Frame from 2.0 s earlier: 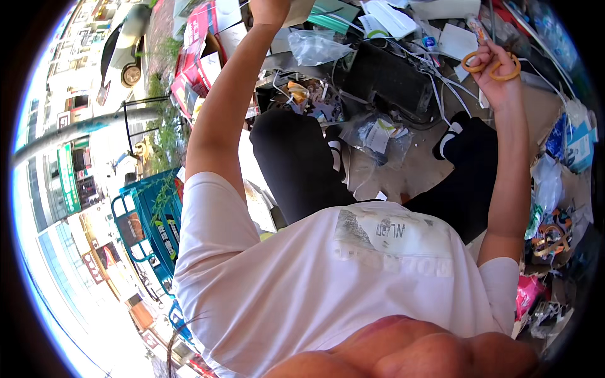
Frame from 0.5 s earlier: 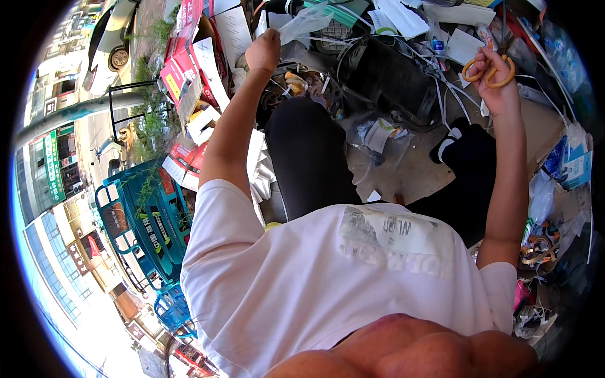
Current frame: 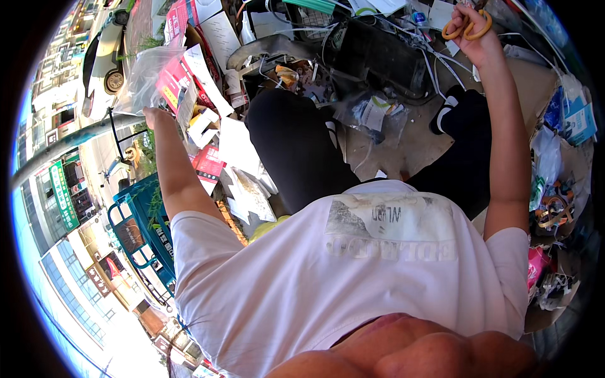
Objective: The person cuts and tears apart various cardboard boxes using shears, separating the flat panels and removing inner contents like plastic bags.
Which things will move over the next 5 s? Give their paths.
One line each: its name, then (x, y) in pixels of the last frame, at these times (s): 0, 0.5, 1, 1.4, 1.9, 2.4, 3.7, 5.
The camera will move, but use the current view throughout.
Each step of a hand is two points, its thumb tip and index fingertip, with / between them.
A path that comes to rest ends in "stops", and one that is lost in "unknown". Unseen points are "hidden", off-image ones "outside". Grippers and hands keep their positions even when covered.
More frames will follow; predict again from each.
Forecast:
orange-handled shears: (468, 22) (466, 21) (481, 34) (480, 45) hidden hidden hidden hidden
small empty clear plastic bag: (147, 77) (180, 94) stops
black plastic appliance casing: (380, 57) (380, 57) (381, 56) (391, 58) (421, 75) (281, 74) (314, 79) (314, 79)
left hand: (150, 107)/(155, 110) (270, 23)/(271, 17) (332, 39)/(321, 37) (336, 42)/(325, 40) (327, 3)/(308, 2) (215, 75)/(208, 79) (299, 39)/(301, 35) (380, 130)/(374, 130)
right hand: (461, 9)/(460, 15) (459, 4)/(461, 11) (475, 10)/(476, 15) (484, 16)/(485, 24) (472, 5)/(474, 15) (465, 4)/(467, 14) (462, 13)/(463, 22) (491, 25)/(491, 35)

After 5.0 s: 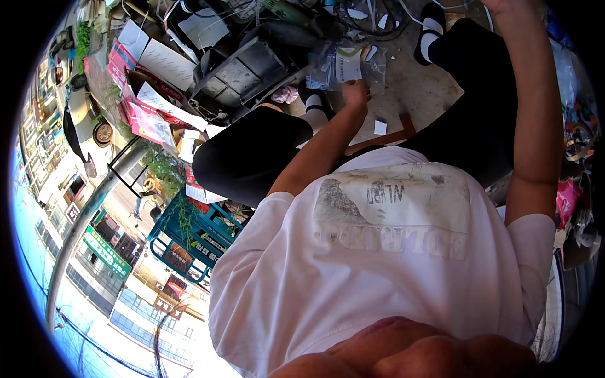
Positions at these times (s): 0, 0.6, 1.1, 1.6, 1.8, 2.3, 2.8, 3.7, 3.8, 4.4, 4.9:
clear plastic bag with warranty card: (348, 66) (344, 58) (324, 31) outside (246, 7) outside outside outside outside outside hidden
left hand: (361, 78)/(356, 80) (322, 52)/(325, 54) (291, 34)/(302, 28) outside (125, 10)/outside outside outside outside outside outside outside

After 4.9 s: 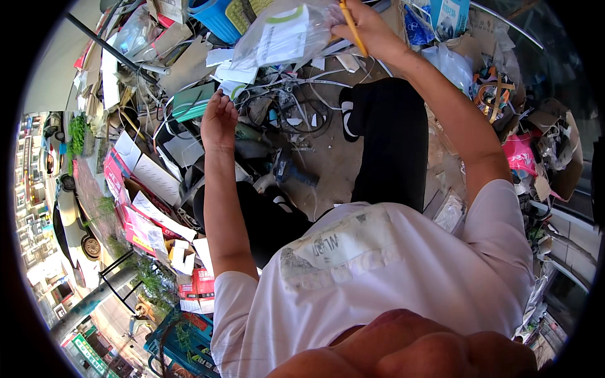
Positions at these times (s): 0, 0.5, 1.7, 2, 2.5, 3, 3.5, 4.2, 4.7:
orange-handled shears: (351, 24) (488, 66) (211, 157) (217, 159) (193, 165) (202, 157) (208, 154) (202, 163) (208, 166)
clear plastic bag with warranty card: (284, 36) (473, 53) hidden hidden hidden (476, 54) stops
small wooden stool: hidden hidden hidden hidden hidden (331, 238) (348, 227) (360, 255) (368, 257)
left hand: (214, 98)/(219, 92) (215, 102)/(221, 97) (194, 157)/(203, 146) (202, 154)/(212, 144) (178, 164)/(187, 154) (184, 155)/(194, 143) (190, 153)/(200, 141) (188, 159)/(196, 154) (191, 164)/(201, 157)
right hand: (333, 27)/(334, 15) (479, 56)/(488, 65) (394, 178)/(394, 165) (407, 186)/(407, 180) (367, 138)/(365, 130) (347, 143)/(348, 139) (356, 192)/(358, 196) (368, 210)/(374, 217) (375, 206)/(379, 215)

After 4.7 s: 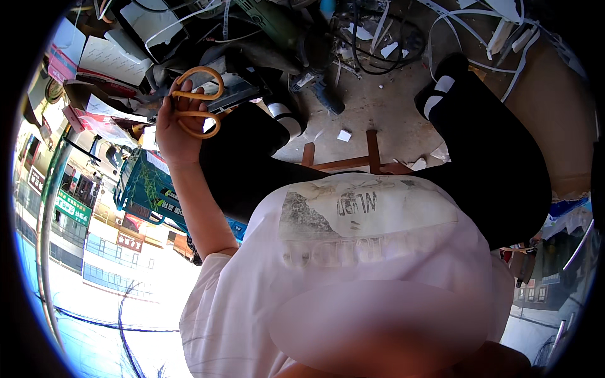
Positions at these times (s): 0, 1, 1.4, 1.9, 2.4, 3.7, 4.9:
orange-handled shears: (192, 102) (198, 123) (201, 115) (187, 141) (190, 116) (257, 100) outside
small wooden stool: (342, 163) (377, 139) (370, 127) hidden hidden hidden (372, 146)
left hand: (164, 102)/(179, 80) (162, 127)/(177, 99) (162, 127)/(182, 98) (153, 161)/(168, 135) (152, 128)/(172, 108) (221, 105)/(253, 92) (124, 151)/(126, 119)
right hand: (378, 169)/(374, 171) (427, 138)/(421, 137) (459, 151)/(452, 144) (496, 191)/(502, 178) (513, 240)/(533, 245) (247, 111)/(248, 84) outside

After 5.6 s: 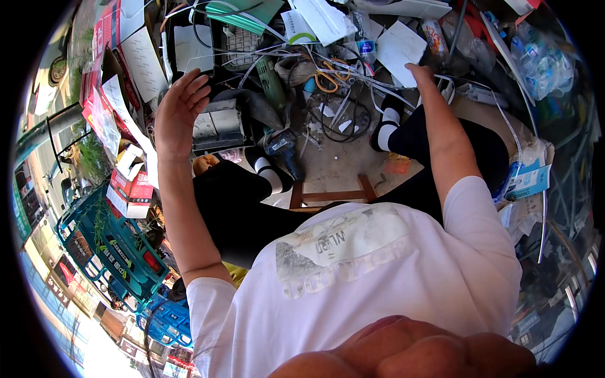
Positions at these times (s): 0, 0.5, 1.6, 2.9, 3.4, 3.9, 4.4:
square white foam panel: (400, 51) (381, 51) (144, 217) hidden hidden hidden hidden
long white foam strips: (406, 7) (406, 7) hidden (399, 5) (399, 17) (386, 23) (248, 61)
left hand: (176, 85)/(196, 73) (208, 77)/(217, 66) (153, 227)/(152, 221) (229, 69)/(227, 53) (238, 81)/(241, 66) (249, 85)/(242, 60) (192, 107)/(185, 97)
right hand: (405, 64)/(415, 69) (416, 54)/(413, 42) (369, 16)/(370, 12) (420, 9)/(420, 6) (418, 18)/(415, 11) (414, 25)/(412, 14) (351, 47)/(346, 14)

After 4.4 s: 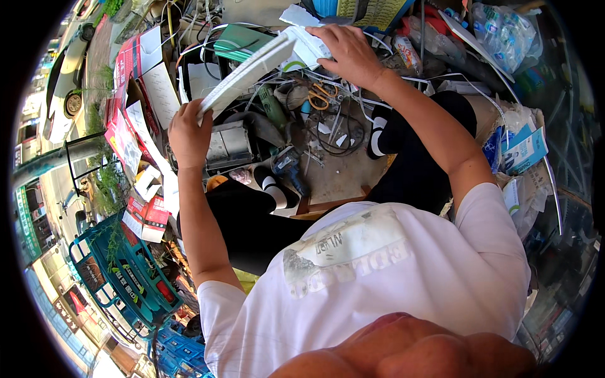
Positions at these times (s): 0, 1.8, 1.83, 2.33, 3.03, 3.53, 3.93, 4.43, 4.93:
long white foam strips: (248, 73) hidden hidden hidden hidden hidden hidden hidden (183, 204)
clear water bottle with blue cap: (348, 65) (348, 65) (348, 65) (347, 61) (345, 57) (223, 72) (213, 89) (223, 87) (217, 74)
plastic bottle with orange label: (408, 55) (408, 55) (408, 55) (408, 55) (408, 55) (408, 55) (407, 52) (351, 40) (234, 49)
left hand: (207, 111)/(201, 104) (212, 86)/(217, 78) (213, 86)/(218, 78) (216, 88)/(224, 81) (244, 87)/(242, 78) (234, 75)/(229, 73) (209, 84)/(217, 85) (214, 82)/(226, 84) (203, 69)/(212, 66)
right hand: (322, 57)/(312, 31) (365, 101)/(362, 94) (369, 99)/(366, 94) (352, 64)/(362, 58) (329, 70)/(343, 59) (315, 59)/(322, 43) (405, 67)/(420, 66) (355, 56)/(368, 54) (253, 51)/(243, 58)

